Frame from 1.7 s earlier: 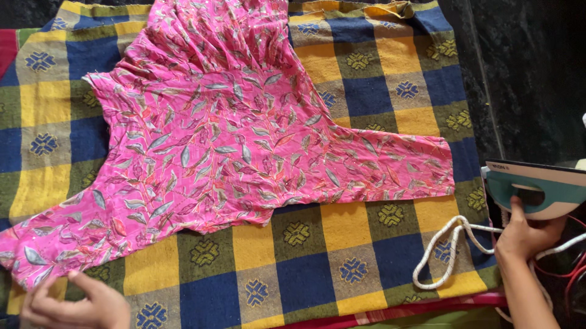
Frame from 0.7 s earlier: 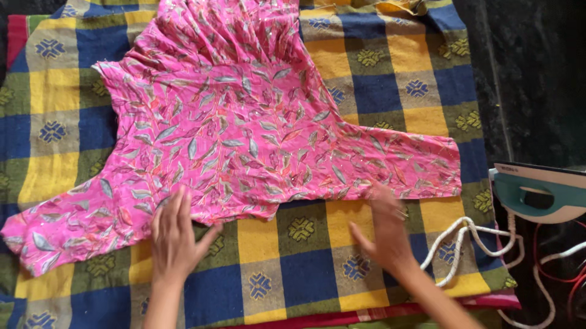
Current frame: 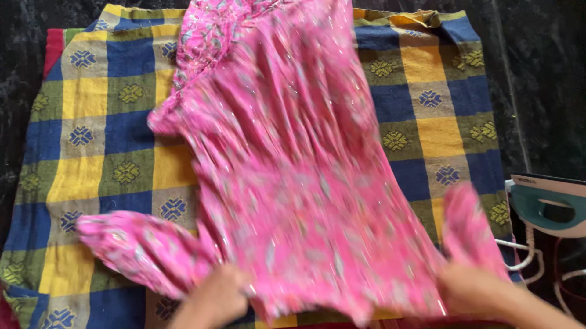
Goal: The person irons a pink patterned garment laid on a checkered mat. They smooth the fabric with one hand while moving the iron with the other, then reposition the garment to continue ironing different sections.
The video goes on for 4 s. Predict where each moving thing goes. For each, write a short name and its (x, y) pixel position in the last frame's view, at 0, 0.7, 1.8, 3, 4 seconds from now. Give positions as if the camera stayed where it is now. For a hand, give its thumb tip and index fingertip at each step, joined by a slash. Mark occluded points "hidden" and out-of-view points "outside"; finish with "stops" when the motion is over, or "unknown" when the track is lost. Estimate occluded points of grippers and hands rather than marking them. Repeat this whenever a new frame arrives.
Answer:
pink leaf-patterned dress: (293, 160) (308, 184) (316, 180) (333, 192) (316, 254)
left hand: (241, 295)/(246, 292) (221, 182)/(201, 184) (253, 226)/(249, 226) (287, 158)/(253, 138) (291, 280)/(300, 254)
right hand: (452, 298)/(453, 299) (387, 172)/(395, 180) (414, 197)/(412, 188) (391, 129)/(413, 102) (380, 271)/(360, 268)

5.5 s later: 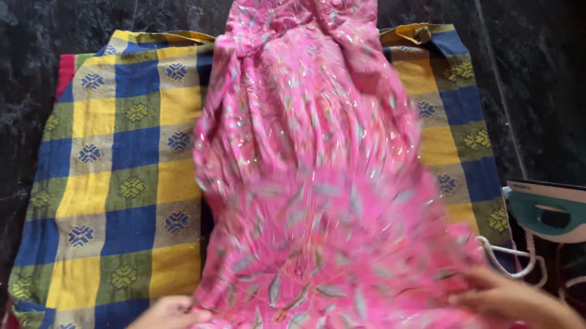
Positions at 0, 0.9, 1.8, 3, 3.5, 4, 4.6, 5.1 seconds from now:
pink leaf-patterned dress: (316, 164) (305, 166) (317, 166) (327, 171) (329, 174) (325, 176) (328, 168) (316, 148)
left hand: (206, 279)/(214, 274) (210, 195)/(195, 207) (200, 201)/(200, 200) (246, 271)/(239, 274) (249, 283)/(244, 274) (223, 217)/(204, 220) (251, 106)/(240, 85) (175, 42)/(161, 42)
right hand: (460, 296)/(460, 280) (406, 191)/(409, 195) (456, 162)/(450, 171) (451, 269)/(458, 264) (445, 275)/(447, 269) (442, 219)/(464, 220) (354, 173)/(361, 142) (350, 176)/(355, 148)

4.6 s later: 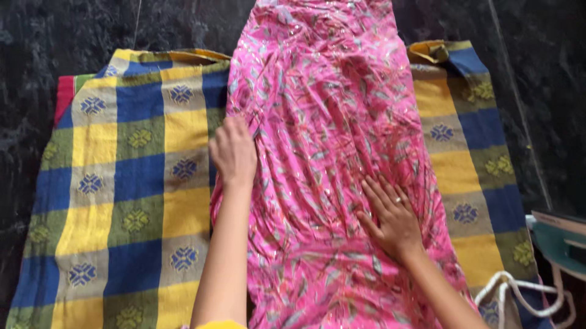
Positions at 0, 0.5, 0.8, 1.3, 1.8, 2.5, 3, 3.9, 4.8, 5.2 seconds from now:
pink leaf-patterned dress: (330, 201) (317, 178) (308, 185) (308, 185) (328, 190) (337, 200) (331, 198) (341, 219) (341, 212) (340, 209)
teal and white iron: (562, 244) (562, 244) (562, 244) (562, 244) (562, 244) (562, 244) (562, 244) (562, 244) outside outside
left hand: (247, 138)/(236, 117) (169, 70)/(154, 71) (172, 120)/(151, 116) (297, 262)/(300, 229) (268, 283)/(268, 249) (270, 256)/(259, 260) (250, 273)/(236, 269) (287, 323)/(275, 318) (242, 281)/(235, 290) (261, 245)/(238, 247)
right hand: (358, 214)/(365, 180) (354, 218)/(359, 187) (354, 218)/(360, 187) (357, 221)/(359, 190) (427, 161)/(437, 159) (449, 219)/(448, 217) (452, 220)/(460, 217) (451, 293)/(460, 266) (565, 247)/outside (559, 204)/(566, 205)

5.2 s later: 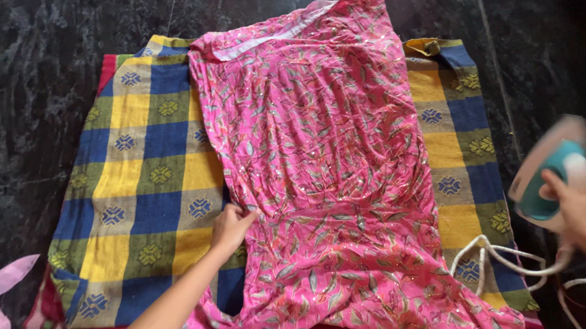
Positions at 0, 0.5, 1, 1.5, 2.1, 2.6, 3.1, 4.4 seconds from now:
pink leaf-patterned dress: (330, 183) (326, 183) (328, 186) (329, 181) (320, 183) (319, 188) (313, 182) (312, 178)
teal and white iron: (549, 178) (371, 190) (416, 160) (404, 174) (386, 161) (374, 200) (351, 123) (326, 102)
left hand: (258, 209)/(238, 212) (248, 218)/(243, 226) (248, 222)/(238, 229) (245, 223)/(237, 229) (234, 218)/(226, 233) (230, 209)/(228, 218) (211, 209)/(209, 215) (209, 207)/(214, 213)
right hand: (531, 182)/(540, 185) (370, 197)/(360, 179) (406, 148)/(427, 140) (402, 175)/(372, 171) (376, 154)/(393, 146) (379, 214)/(379, 192) (344, 116)/(362, 106) (323, 96)/(338, 86)

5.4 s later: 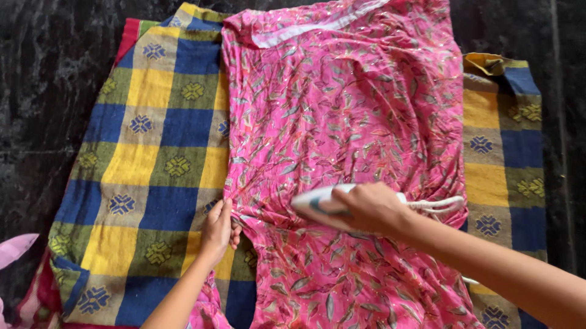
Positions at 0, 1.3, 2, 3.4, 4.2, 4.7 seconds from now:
pink leaf-patterned dress: (346, 183) (351, 175) (353, 177) (361, 185) (350, 167) (348, 166)
teal and white iron: (341, 207) (306, 204) (343, 121) (315, 158) (272, 138) (324, 94)
left hand: (229, 201)/(238, 208) (216, 194)/(235, 211) (224, 124)/(223, 126) (263, 215)/(261, 245) (271, 219)/(265, 234) (271, 220)/(262, 236)
right hand: (334, 214)/(338, 198) (276, 209)/(305, 207) (327, 103)/(346, 96) (304, 153)/(311, 146) (244, 135)/(250, 136) (310, 74)/(324, 68)

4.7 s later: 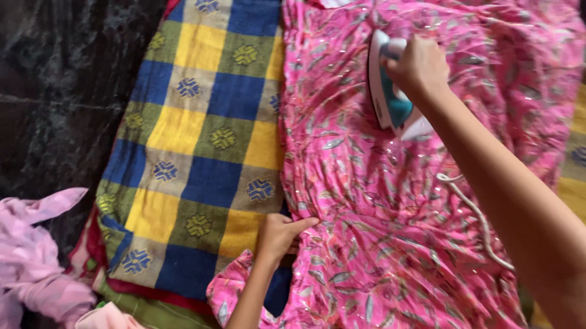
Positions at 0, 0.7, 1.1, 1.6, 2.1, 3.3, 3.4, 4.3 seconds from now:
pink leaf-patterned dress: (412, 178) (408, 192) (410, 190) (407, 191) (401, 199) (406, 196) stops
teal and white iron: (396, 87) (461, 261) (492, 164) (488, 223) (531, 197) outside outside outside
left hand: (313, 221)/(301, 235) (317, 219)/(304, 229) (317, 214)/(306, 228) (315, 215)/(299, 230) (313, 216)/(305, 229) (313, 216)/(307, 229) stops
right hand: (385, 62)/(402, 56) (453, 247)/(468, 232) (488, 146)/(515, 143) (485, 213)/(499, 201) (528, 183)/(556, 181) outside outside outside

